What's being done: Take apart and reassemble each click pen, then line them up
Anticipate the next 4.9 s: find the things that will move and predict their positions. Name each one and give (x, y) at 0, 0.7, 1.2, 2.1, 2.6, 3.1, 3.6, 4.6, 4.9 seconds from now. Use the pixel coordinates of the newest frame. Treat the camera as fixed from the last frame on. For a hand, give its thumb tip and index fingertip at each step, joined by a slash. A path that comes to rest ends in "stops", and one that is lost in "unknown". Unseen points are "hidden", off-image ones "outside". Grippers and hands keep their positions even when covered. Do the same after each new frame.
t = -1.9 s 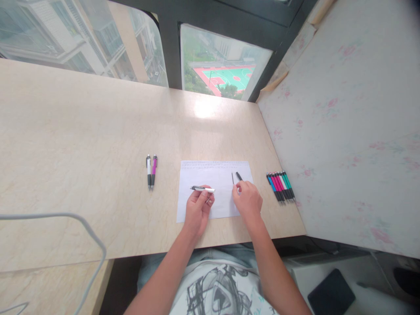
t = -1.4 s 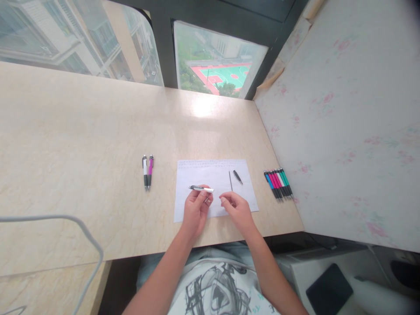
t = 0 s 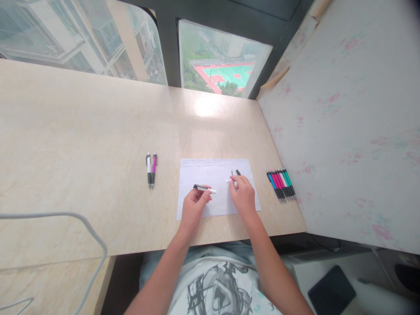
white pen barrel with black clip: (205, 189) (219, 183) (221, 179) (224, 182) (224, 182) (224, 182) (222, 178) (227, 175) (216, 179)
left hand: (210, 192)/(210, 189) (215, 194)/(213, 187) (215, 200)/(219, 197) (220, 216)/(222, 220) (218, 215)/(218, 219) (216, 202)/(217, 202) (220, 184)/(214, 178) (226, 178)/(222, 180) (217, 179)/(213, 178)
right hand: (233, 183)/(229, 179) (221, 192)/(222, 196) (222, 191)/(225, 197) (244, 207)/(253, 222) (244, 206)/(253, 221) (246, 207)/(255, 222) (247, 207)/(253, 222) (241, 209)/(245, 224) (240, 201)/(235, 199)

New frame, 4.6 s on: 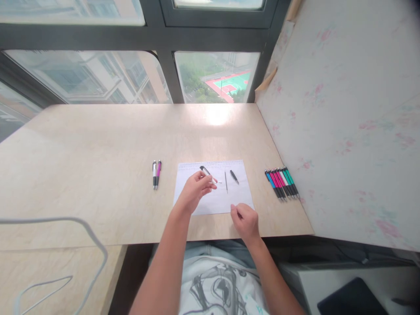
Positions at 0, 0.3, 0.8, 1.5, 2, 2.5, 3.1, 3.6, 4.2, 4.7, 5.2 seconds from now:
white pen barrel with black clip: (207, 173) (200, 177) (203, 181) (197, 181) (202, 180) (206, 181) (201, 180) stops
left hand: (212, 177)/(209, 179) (206, 179)/(204, 178) (210, 182)/(209, 182) (205, 181)/(205, 182) (211, 182)/(212, 181) (212, 183)/(214, 181) (209, 182)/(210, 180) stops
right hand: (234, 208)/(238, 223) (232, 199)/(228, 198) (223, 183)/(223, 184) (218, 187)/(217, 189) (221, 188)/(218, 188) (221, 188)/(217, 188) (221, 188)/(220, 189) (228, 198)/(224, 195) (220, 188)/(221, 188) (215, 184)/(215, 184) (216, 185)/(215, 184)

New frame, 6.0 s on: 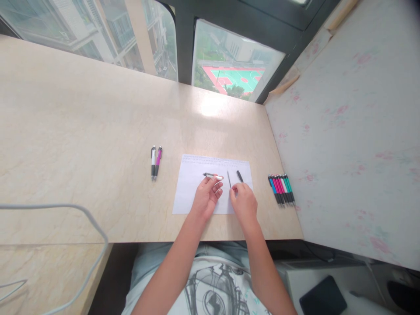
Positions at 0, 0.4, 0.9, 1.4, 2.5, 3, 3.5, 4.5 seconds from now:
white pen barrel with black clip: (213, 176) (213, 176) (214, 177) (213, 176) (223, 179) (220, 178) (209, 175) (211, 176)
thin ink refill: (229, 179) (227, 181) (239, 186) (240, 187) (237, 191) (236, 186) (226, 176) (228, 182)
left hand: (217, 178)/(217, 177) (218, 179)/(217, 177) (219, 179)/(217, 177) (219, 178)/(217, 178) (230, 184)/(229, 183) (225, 180)/(224, 179) (214, 176)/(214, 175) (217, 177)/(215, 178)
right hand: (233, 190)/(232, 192) (234, 191)/(232, 193) (252, 195)/(248, 194) (253, 196)/(249, 195) (245, 195)/(240, 199) (249, 184)/(239, 185) (239, 183)/(238, 178) (243, 189)/(243, 187)

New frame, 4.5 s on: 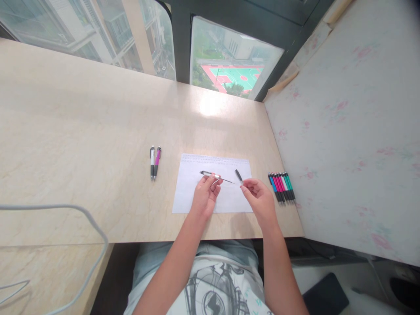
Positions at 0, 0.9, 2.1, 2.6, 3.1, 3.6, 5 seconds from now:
white pen barrel with black clip: (211, 175) (213, 176) (211, 176) (213, 176) (213, 176) (216, 177) (222, 179)
black pen grip section: (239, 175) (239, 175) (239, 176) (252, 183) (248, 181) (242, 183) (242, 187)
left hand: (216, 176)/(214, 177) (220, 177)/(218, 177) (217, 177)/(215, 175) (219, 177)/(217, 176) (219, 178)/(217, 176) (223, 179)/(221, 178) (231, 183)/(228, 180)
right hand: (243, 187)/(243, 185) (242, 188)/(239, 188) (242, 182)/(241, 180) (260, 185)/(260, 183) (256, 185)/(256, 183) (250, 187)/(249, 184) (252, 186)/(246, 190)

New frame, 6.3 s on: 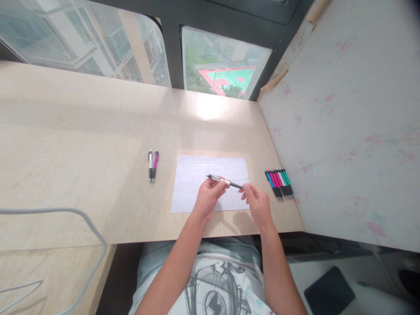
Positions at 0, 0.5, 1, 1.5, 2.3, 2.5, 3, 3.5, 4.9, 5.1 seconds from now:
white pen barrel with black clip: (219, 179) (218, 179) (217, 179) (216, 174) (238, 181) (243, 181) (260, 179) stops
black pen grip section: (237, 186) (236, 186) (234, 186) (228, 189) (227, 192) (231, 193) (243, 189) (242, 188) (245, 189) (246, 187)
left hand: (226, 181)/(224, 179) (225, 182)/(224, 180) (225, 180)/(224, 180) (221, 179)/(221, 178) (233, 191)/(238, 183) (231, 189)/(232, 176) (201, 182)/(202, 173) (203, 186)/(205, 179) stops
right hand: (245, 187)/(242, 194) (245, 188)/(243, 191) (243, 188)/(240, 200) (233, 191)/(228, 202) (234, 186)/(236, 182) (243, 184)/(253, 173) (262, 181)/(270, 174) (262, 181)/(271, 173) stops

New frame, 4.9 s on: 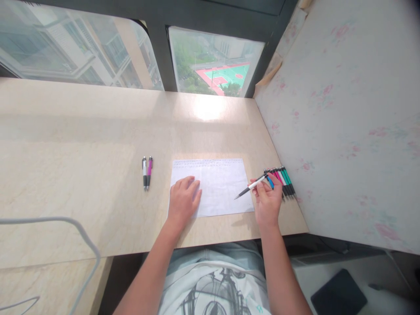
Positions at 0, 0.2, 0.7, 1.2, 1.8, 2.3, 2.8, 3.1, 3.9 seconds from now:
white pen barrel with black clip: (258, 181) (258, 179) (260, 166) (255, 167) stops
black pen grip section: (243, 192) (244, 190) (244, 169) (241, 160) (238, 164) stops
right hand: (260, 183)/(269, 175) (260, 180)/(269, 172) (256, 159)/(258, 166) (239, 158)/(238, 159) (237, 162)/(236, 165) (237, 163)/(236, 167) (238, 162)/(237, 167) (238, 162)/(238, 167) (240, 162)/(240, 167)

